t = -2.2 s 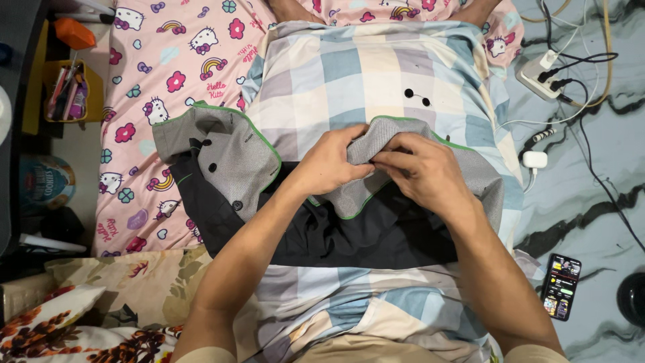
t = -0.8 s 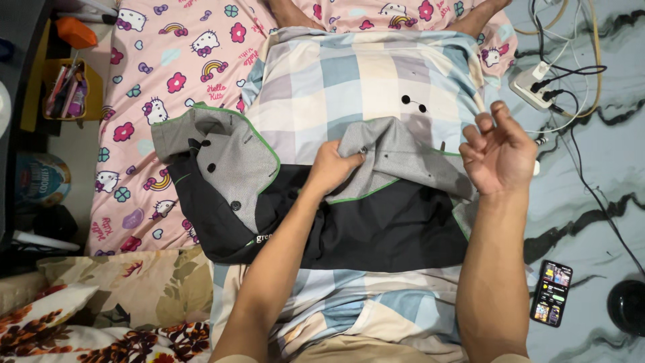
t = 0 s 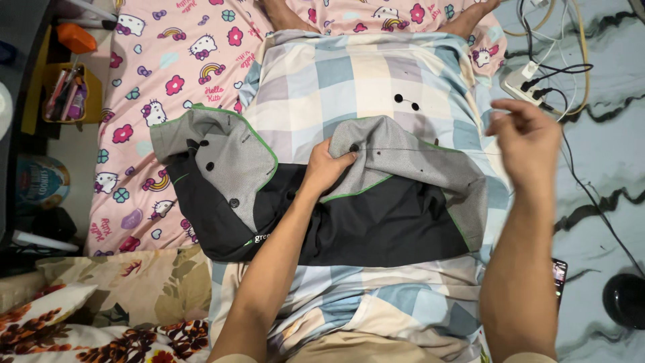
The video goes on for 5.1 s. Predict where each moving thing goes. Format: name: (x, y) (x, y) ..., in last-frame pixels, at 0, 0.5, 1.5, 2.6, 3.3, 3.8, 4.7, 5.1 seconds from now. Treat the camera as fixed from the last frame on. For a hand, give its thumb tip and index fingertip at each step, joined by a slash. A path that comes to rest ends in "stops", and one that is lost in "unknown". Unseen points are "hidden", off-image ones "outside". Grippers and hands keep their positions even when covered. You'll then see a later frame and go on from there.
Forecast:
black and gray shirt with green trim: (324, 202) (316, 193) (319, 186) (317, 184) (318, 191) (319, 188) (315, 192) (316, 198)
sewing needle with black thread: (493, 115) (394, 160) (387, 213) (376, 211) (391, 214) (392, 214) (409, 209) (393, 228)
left hand: (358, 151)/(356, 140) (365, 168)/(366, 156) (369, 219)/(372, 207) (364, 215)/(366, 206) (371, 224)/(374, 214) (374, 223)/(374, 215) (369, 222)/(372, 213) (369, 226)/(373, 219)
right hand: (494, 116)/(492, 107) (400, 159)/(399, 144) (390, 214)/(392, 200) (379, 215)/(379, 205) (396, 216)/(397, 210) (396, 217)/(397, 211) (419, 212)/(428, 204) (404, 234)/(402, 221)

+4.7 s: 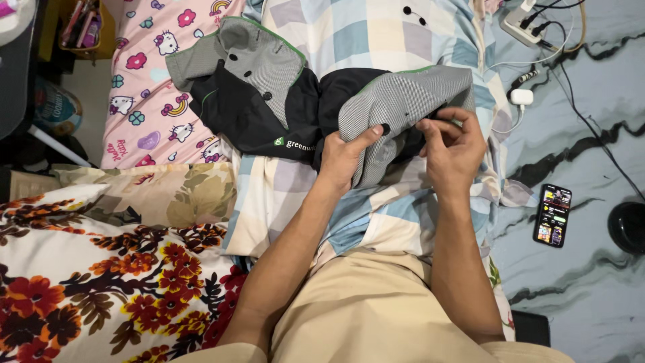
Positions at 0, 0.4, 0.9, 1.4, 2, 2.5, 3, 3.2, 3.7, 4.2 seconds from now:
sewing needle with black thread: (416, 123) (401, 135) (397, 136) (394, 137) (403, 134) (401, 131) stops
right hand: (426, 123)/(434, 116) (413, 138)/(410, 128) (404, 139)/(402, 136) (399, 140)/(398, 138) (411, 135)/(410, 131) (412, 133)/(411, 126) (408, 131)/(407, 131) stops

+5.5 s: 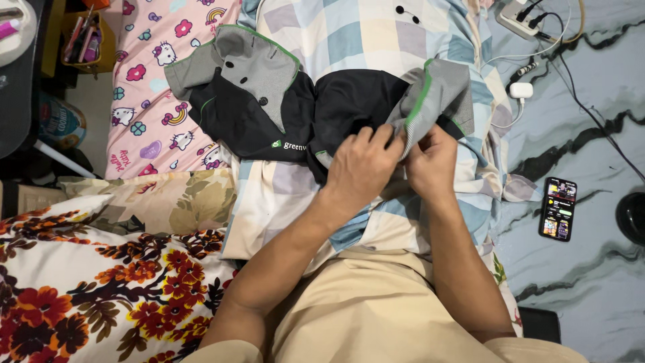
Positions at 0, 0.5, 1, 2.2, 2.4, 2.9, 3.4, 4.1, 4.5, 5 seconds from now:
sewing needle with black thread: hidden hidden (393, 109) (304, 60) (257, 30) (248, 2) hidden hidden hidden hidden
left hand: (390, 153)/(400, 131) (400, 170)/(400, 144) (388, 116)/(390, 107) (305, 62)/(315, 65) (260, 35)/(273, 39) (244, 8)/(255, 13) outside (389, 140)/(396, 121) (369, 131)/(376, 95) (354, 113)/(359, 92)
right hand: (406, 131)/(403, 130) (401, 140)/(397, 131) (397, 129)/(393, 126) (399, 115)/(391, 114) (397, 116)/(389, 116) (403, 114)/(395, 115) (415, 108)/(405, 105) (425, 111)/(408, 103) (405, 142)/(379, 109) (390, 121)/(423, 88)

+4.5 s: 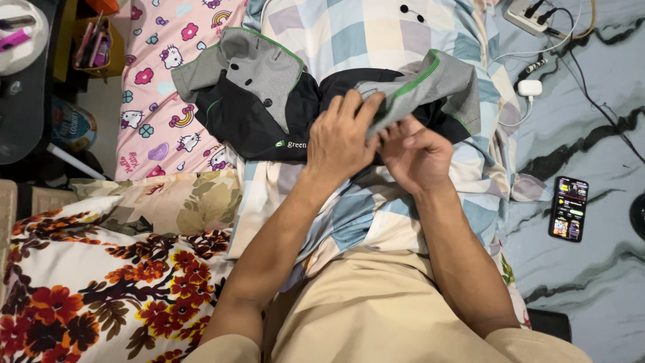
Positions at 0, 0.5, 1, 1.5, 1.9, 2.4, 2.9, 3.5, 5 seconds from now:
sewing needle with black thread: hidden hidden hidden hidden hidden (339, 93) (363, 100) (393, 110) (394, 108)
left hand: (373, 131)/(380, 95) (358, 113)/(363, 93) (345, 95)/(339, 107) (352, 94)/(359, 89) (376, 151)/(374, 134) (338, 97)/(348, 90) (382, 127)/(385, 119) (388, 117)/(388, 108) (374, 116)/(389, 105)
right hand: (410, 142)/(383, 109) (395, 121)/(427, 87) (406, 80)/(410, 78) (387, 131)/(388, 116) (407, 103)/(403, 90) (404, 108)/(411, 102) (411, 115)/(413, 104) (405, 115)/(411, 106) (405, 115)/(412, 108)

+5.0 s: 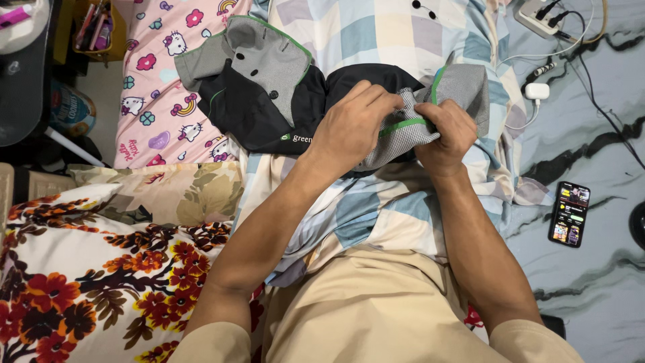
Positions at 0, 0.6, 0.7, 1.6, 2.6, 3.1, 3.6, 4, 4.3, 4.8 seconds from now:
sewing needle with black thread: (403, 105) (403, 102) (403, 102) hidden hidden hidden hidden hidden hidden (383, 112)
left hand: (382, 112)/(398, 102) (379, 112)/(395, 99) (380, 112)/(397, 97) (392, 110)/(406, 94) (383, 100)/(383, 95) (361, 82)/(383, 90) (376, 108)/(388, 97) (373, 106)/(383, 98) (364, 95)/(376, 91) (372, 98)/(381, 98)
right hand: (412, 112)/(421, 106) (414, 114)/(419, 106) (415, 114)/(420, 106) (414, 115)/(419, 106) (405, 109)/(399, 94) (393, 99)/(393, 90) (397, 102)/(391, 103) (388, 95)/(386, 79) (394, 107)/(405, 103) (381, 117)/(387, 112)

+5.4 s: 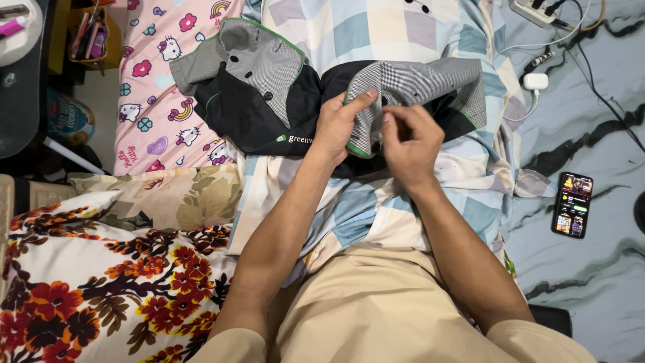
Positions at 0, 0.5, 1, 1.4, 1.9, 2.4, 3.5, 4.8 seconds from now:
sewing needle with black thread: (384, 110) (383, 106) (379, 107) (381, 107) (383, 107) (384, 108) (488, 66) (413, 111)
left hand: (371, 94)/(378, 96) (368, 95)/(377, 97) (367, 93)/(377, 98) (366, 92)/(378, 97) (369, 93)/(380, 98) (368, 98)/(376, 99) (369, 97)/(361, 91) (367, 105)/(367, 95)
right hand: (385, 116)/(386, 108) (384, 115)/(385, 101) (380, 116)/(383, 102) (380, 115)/(392, 96) (385, 114)/(387, 103) (386, 112)/(386, 106) (539, 60)/(535, 63) (424, 104)/(431, 93)

